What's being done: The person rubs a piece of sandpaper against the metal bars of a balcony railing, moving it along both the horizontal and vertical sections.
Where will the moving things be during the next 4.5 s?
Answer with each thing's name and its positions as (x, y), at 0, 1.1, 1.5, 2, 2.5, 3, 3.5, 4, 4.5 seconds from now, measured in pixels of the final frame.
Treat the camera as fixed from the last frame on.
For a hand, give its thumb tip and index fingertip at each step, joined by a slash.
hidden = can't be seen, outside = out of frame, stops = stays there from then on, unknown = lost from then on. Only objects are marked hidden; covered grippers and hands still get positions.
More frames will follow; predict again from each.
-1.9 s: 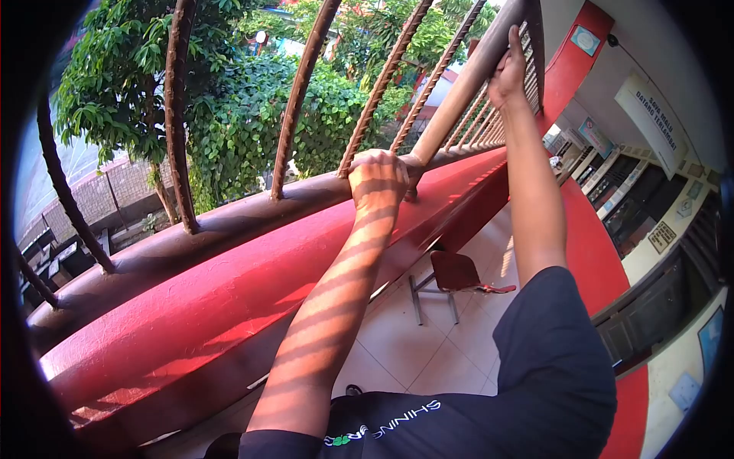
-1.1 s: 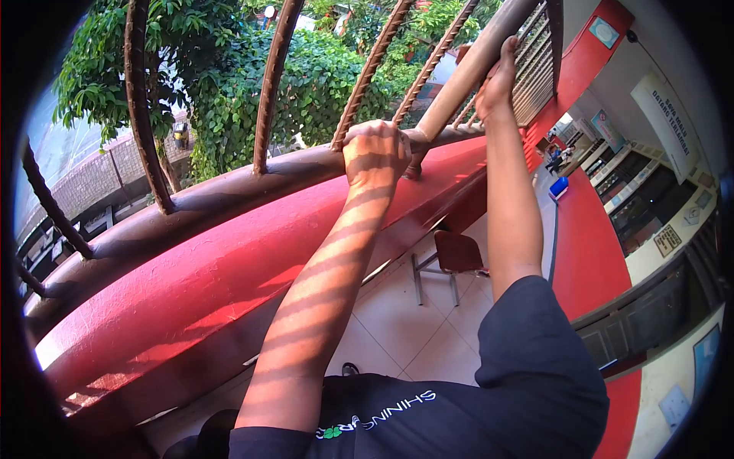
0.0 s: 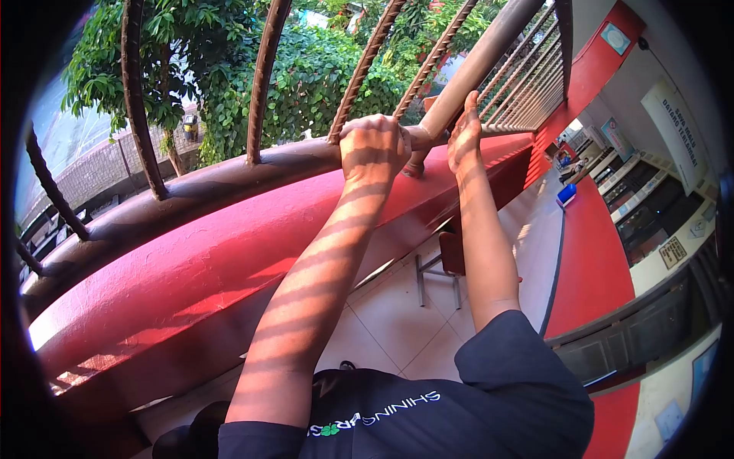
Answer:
brown piece of sandpaper: (456, 118) (471, 108) (460, 62) (453, 78) (450, 97) (449, 93) (461, 85) (460, 76) (497, 85)
right hand: (475, 91)/(447, 87) (480, 107)/(480, 90) (468, 82)/(455, 65) (469, 102)/(453, 97) (474, 102)/(456, 99) (468, 97)/(455, 93) (478, 101)/(464, 101) (473, 95)/(463, 91) (482, 96)/(492, 73)

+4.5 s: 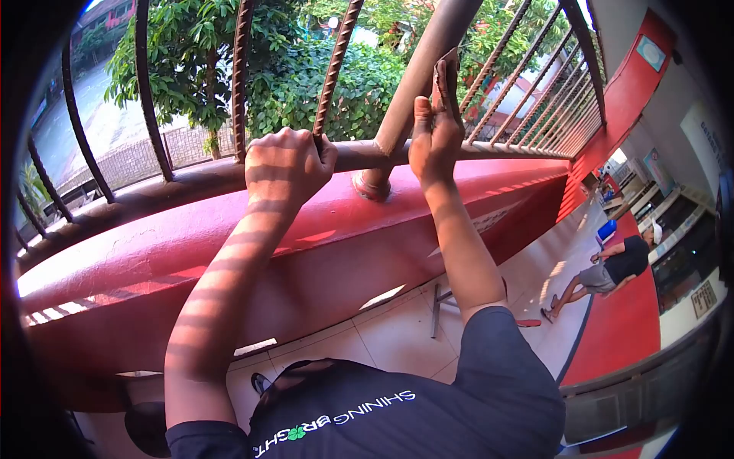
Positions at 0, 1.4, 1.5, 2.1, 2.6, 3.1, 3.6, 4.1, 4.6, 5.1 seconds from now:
brown piece of sandpaper: (447, 78) (442, 41) (453, 25) (431, 39) (441, 2) (408, 71) (427, 8) (409, 51) (406, 48) (398, 39)
left hand: (321, 136)/(301, 152) (327, 146)/(305, 152) (328, 147)/(304, 153) (326, 148)/(304, 154) (326, 145)/(305, 154) (328, 148)/(306, 153) stops
right hand: (425, 94)/(439, 63) (420, 49)/(452, 30) (431, 33)/(464, 19) (417, 59)/(435, 33) (428, 16)/outside (391, 93)/(401, 62) (433, 31)/(426, 12) (412, 82)/(405, 64) (393, 97)/(401, 60) (384, 77)/(396, 42)

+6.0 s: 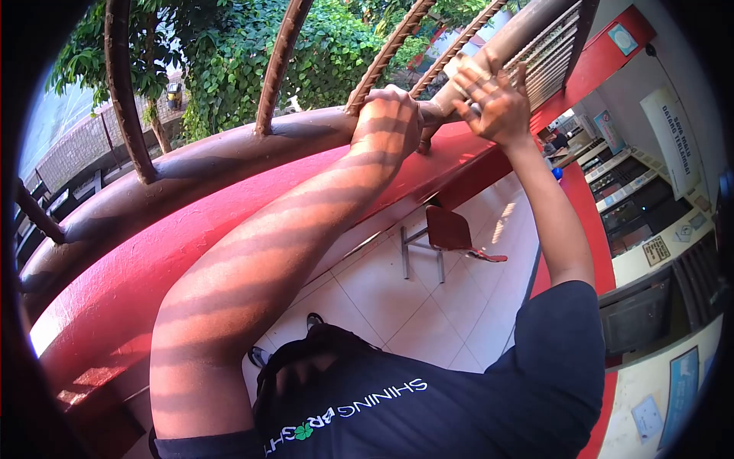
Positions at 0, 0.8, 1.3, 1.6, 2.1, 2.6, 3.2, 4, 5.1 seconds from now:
brown piece of sandpaper: (469, 65) (488, 52) (454, 85) (475, 67) (475, 69) (501, 40) (512, 19) outside (481, 44)
right hand: (456, 100)/(458, 76) (486, 87)/(478, 63) (471, 118)/(448, 95) (493, 100)/(471, 76) (485, 105)/(469, 80) (519, 79)/(493, 49) (535, 41)/(509, 24) (562, 3)/outside (470, 65)/(472, 58)

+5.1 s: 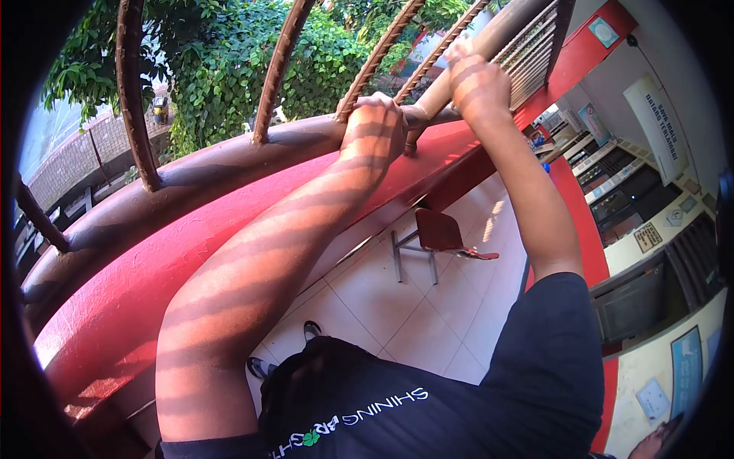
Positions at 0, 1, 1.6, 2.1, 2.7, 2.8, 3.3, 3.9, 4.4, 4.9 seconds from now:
brown piece of sandpaper: (461, 48) (455, 122) (472, 99) (452, 102) (479, 91) (465, 94) (481, 77) (504, 60) (469, 55) outside
left hand: (402, 115)/(377, 115) (403, 114)/(376, 116) (432, 116)/(451, 91) (475, 91)/(449, 92) (468, 84)/(440, 69) (466, 95)/(436, 81) (486, 42)/(460, 60) (505, 10)/(469, 42) (457, 47)/(443, 47) outside
right hand: (451, 69)/(453, 61) (459, 146)/(453, 130) (475, 110)/(477, 106) (456, 98)/(441, 99) (487, 89)/(466, 81) (480, 98)/(453, 90) (506, 77)/(482, 67) (535, 66)/(507, 52) (500, 81)/(460, 64) (467, 89)/(461, 76)

